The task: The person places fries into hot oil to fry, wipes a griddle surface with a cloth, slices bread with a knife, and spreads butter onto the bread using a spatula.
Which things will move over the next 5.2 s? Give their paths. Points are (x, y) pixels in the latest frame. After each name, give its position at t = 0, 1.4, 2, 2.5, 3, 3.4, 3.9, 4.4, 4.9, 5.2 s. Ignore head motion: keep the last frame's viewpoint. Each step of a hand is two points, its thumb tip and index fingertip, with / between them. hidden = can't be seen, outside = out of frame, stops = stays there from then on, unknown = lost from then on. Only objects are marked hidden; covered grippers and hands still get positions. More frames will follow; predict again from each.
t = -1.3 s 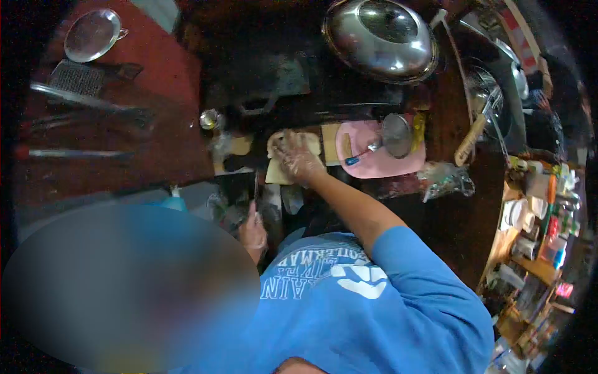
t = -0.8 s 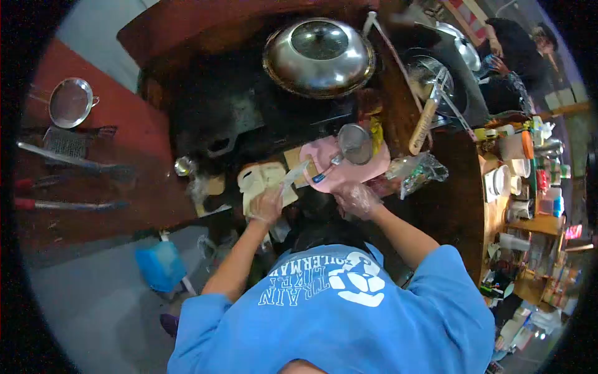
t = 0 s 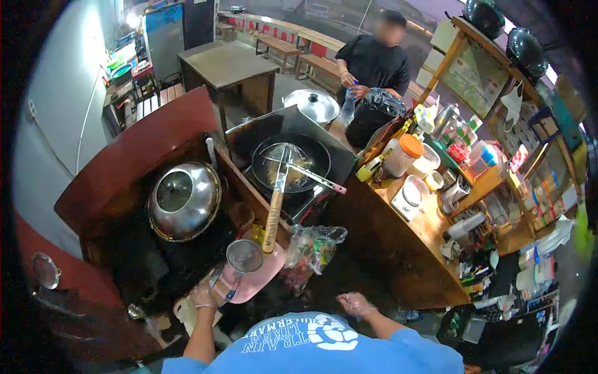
small red spatula: hidden hidden hidden hidden hidden hidden (232, 236) (209, 299) (189, 324) (189, 325)
left hand: (211, 291)/(208, 281) (238, 228)/(237, 228) (240, 226)/(241, 228) (243, 235)/(240, 233) (242, 229)/(238, 226) (240, 223)/(240, 227) (229, 249)/(228, 245) (215, 322)/(213, 313) (199, 345)/(196, 338) (198, 346)/(196, 338)
right hand: (341, 300)/(339, 298) (376, 301)/(378, 302) (374, 300)/(373, 300) (367, 289)/(366, 291) (367, 281)/(366, 282) (376, 283)/(375, 285) (329, 272)/(326, 269) (258, 258)/(258, 249) (259, 239)/(259, 236) (259, 237)/(259, 234)

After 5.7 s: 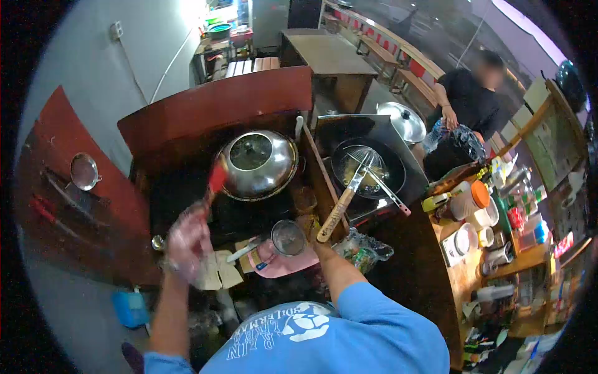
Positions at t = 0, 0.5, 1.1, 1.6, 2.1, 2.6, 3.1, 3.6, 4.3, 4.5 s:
white-handled knife: (245, 250) (245, 250) (245, 250) (245, 250) (245, 250) (274, 240) (260, 253) stops
small red spatula: (213, 189) (200, 166) (205, 256) (185, 263) (199, 263) (193, 276) (210, 260) (210, 269) (212, 273) (215, 272)
yellow butter packet: (315, 228) (313, 231) (267, 255) (209, 279) (222, 284) (215, 297) (230, 285) (235, 287) (235, 279) (236, 279)
left hand: (200, 228)/(200, 214) (200, 215)/(203, 196) (224, 277)/(223, 273) (201, 275)/(206, 272) (216, 279)/(218, 279) (211, 290)/(213, 290) (224, 282)/(224, 280) (209, 279)/(214, 284) (209, 284)/(213, 292) (210, 285)/(213, 291)
right hand: (312, 225)/(311, 222) (315, 234)/(313, 231) (273, 258)/(265, 257) (213, 293)/(211, 287) (228, 269)/(230, 266) (261, 258)/(259, 251) (219, 282)/(227, 280) (222, 278)/(228, 280) (222, 277)/(228, 277) (226, 276)/(231, 275)

